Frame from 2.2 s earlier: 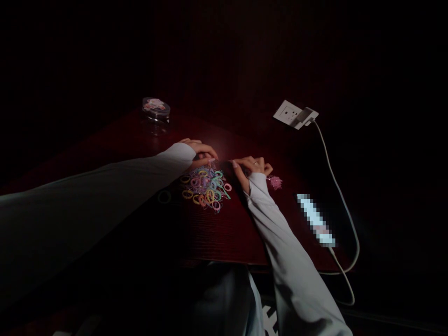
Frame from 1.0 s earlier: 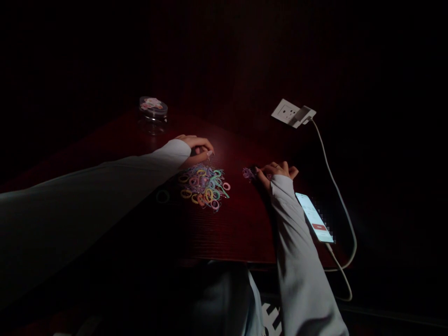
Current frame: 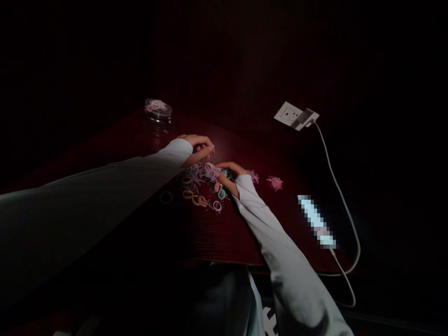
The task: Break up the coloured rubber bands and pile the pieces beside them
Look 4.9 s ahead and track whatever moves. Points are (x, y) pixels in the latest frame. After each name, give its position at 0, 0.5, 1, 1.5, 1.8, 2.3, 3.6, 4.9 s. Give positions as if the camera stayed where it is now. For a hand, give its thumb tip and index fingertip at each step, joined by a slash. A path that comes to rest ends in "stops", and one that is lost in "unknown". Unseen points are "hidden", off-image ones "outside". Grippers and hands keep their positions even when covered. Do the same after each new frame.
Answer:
bunch of pink rubber band pieces: (211, 168) (217, 168) (215, 165) (209, 159) (208, 159) (206, 161) (206, 158) (216, 168)
left hand: (212, 148)/(212, 153) (214, 154)/(214, 157) (215, 163)/(217, 161) (214, 163)/(213, 163) (214, 164)/(213, 163) (209, 164)/(209, 163) (213, 161)/(212, 163) (221, 162)/(212, 176)
right hand: (213, 171)/(213, 170) (215, 168)/(217, 166) (217, 168)/(217, 165) (213, 170)/(214, 166) (213, 172)/(211, 171) (220, 170)/(218, 168) (209, 187)/(210, 187) (217, 173)/(217, 171)

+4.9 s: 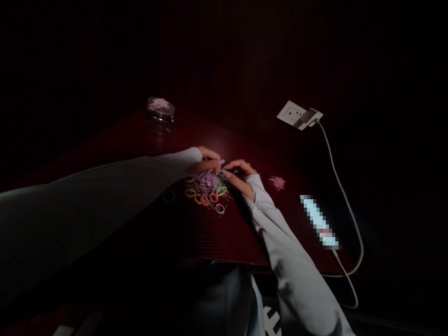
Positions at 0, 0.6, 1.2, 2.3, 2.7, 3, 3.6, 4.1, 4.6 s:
left hand: (224, 162)/(215, 176) (224, 164)/(213, 176) (225, 163)/(215, 175) (224, 158)/(216, 171) (215, 135)/(210, 155) (217, 137)/(211, 156) stops
right hand: (219, 172)/(220, 170) (214, 174)/(214, 175) (224, 170)/(223, 172) (277, 162)/(272, 170) (264, 158)/(256, 167) (189, 184)/(189, 172) (208, 172)/(207, 165) (212, 166)/(209, 163) (220, 161)/(212, 159)

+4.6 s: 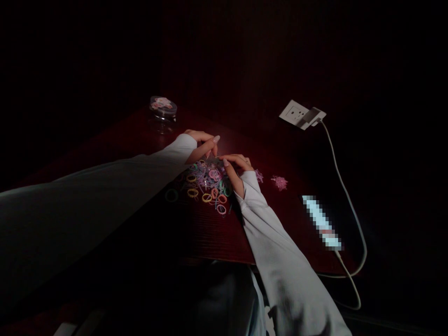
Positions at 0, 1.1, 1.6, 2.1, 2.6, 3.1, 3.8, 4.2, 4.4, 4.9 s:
bunch of purple rubber band pieces: hidden (218, 174) (221, 167) (225, 166) (223, 166) (256, 170) hidden hidden hidden hidden
purple rubber band piece: hidden hidden hidden hidden hidden hidden hidden (224, 174) (229, 172) (262, 167)
left hand: (220, 137)/(215, 156) (221, 149)/(215, 162) (222, 157)/(213, 165) (222, 162)/(217, 168) (223, 162)/(218, 170) (222, 168)/(220, 168) (220, 171)/(219, 172) (223, 169)/(221, 170) (224, 169)/(222, 170) (223, 160)/(220, 165)
right hand: (222, 160)/(214, 159) (220, 174)/(219, 172) (223, 170)/(222, 171) (227, 163)/(221, 168) (221, 170)/(219, 171) (259, 167)/(259, 171) (238, 169)/(238, 178) (226, 175)/(225, 173) (227, 173)/(227, 174) (264, 166)/(265, 172)

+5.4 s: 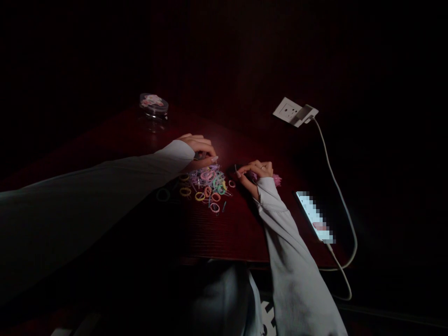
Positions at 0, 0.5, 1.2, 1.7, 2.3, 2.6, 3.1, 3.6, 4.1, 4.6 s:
pink rubber band piece: hidden hidden hidden hidden hidden (219, 176) (221, 181) (219, 177) (283, 167) (275, 177)
left hand: (216, 158)/(213, 163) (216, 165)/(215, 169) (214, 183)/(215, 187) (213, 185)/(207, 187) (214, 185)/(210, 186) (219, 175)/(218, 174) (221, 181)/(216, 180) (219, 173)/(215, 175) (217, 168)/(215, 170) (217, 169)/(214, 171)
right hand: (236, 172)/(235, 173) (260, 166)/(262, 173) (234, 182)/(233, 179) (231, 193)/(229, 191) (234, 183)/(233, 183) (230, 182)/(230, 182) (219, 184)/(222, 183) (216, 180)/(219, 182) (282, 170)/(283, 171) (285, 174)/(286, 180)

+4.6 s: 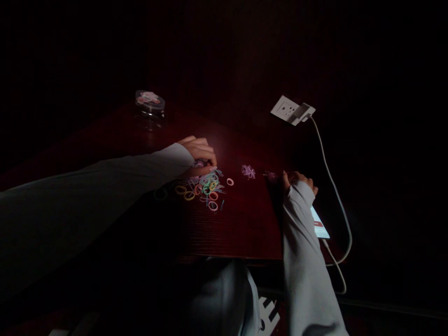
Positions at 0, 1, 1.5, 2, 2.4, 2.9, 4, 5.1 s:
purple rubber band piece: hidden (223, 186) (225, 182) (251, 167) (249, 170) hidden hidden hidden
purple rubber band piece: hidden hidden hidden hidden hidden (221, 184) (231, 171) (249, 173)
left hand: (216, 168)/(212, 170) (215, 169)/(211, 170) (215, 169)/(211, 171) (215, 169)/(211, 172) (214, 169)/(209, 174) (214, 169)/(209, 173) (215, 168)/(210, 172) (213, 151)/(206, 158)
right hand: (282, 172)/(283, 178) (221, 187)/(221, 186) (225, 182)/(225, 182) (251, 168)/(251, 167) (253, 170)/(254, 170) (221, 186)/(219, 182) (235, 174)/(233, 173) (259, 174)/(252, 179)

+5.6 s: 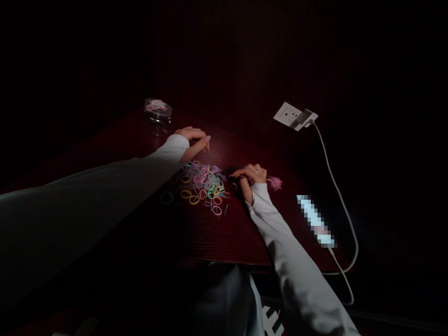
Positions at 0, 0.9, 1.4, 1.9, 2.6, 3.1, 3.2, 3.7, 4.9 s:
left hand: (209, 136)/(205, 151) (212, 145)/(207, 158) (212, 147)/(206, 159) (210, 147)/(203, 160) (213, 156)/(204, 163) (213, 156)/(210, 161) (213, 155)/(212, 160) (216, 161)/(215, 165) (224, 164)/(215, 168)
right hand: (240, 174)/(229, 177) (206, 194)/(204, 190) (210, 188)/(210, 186) (220, 176)/(217, 175) (232, 171)/(225, 161) (238, 174)/(231, 160) (239, 175)/(232, 159) (235, 171)/(231, 157) (233, 162)/(226, 151)

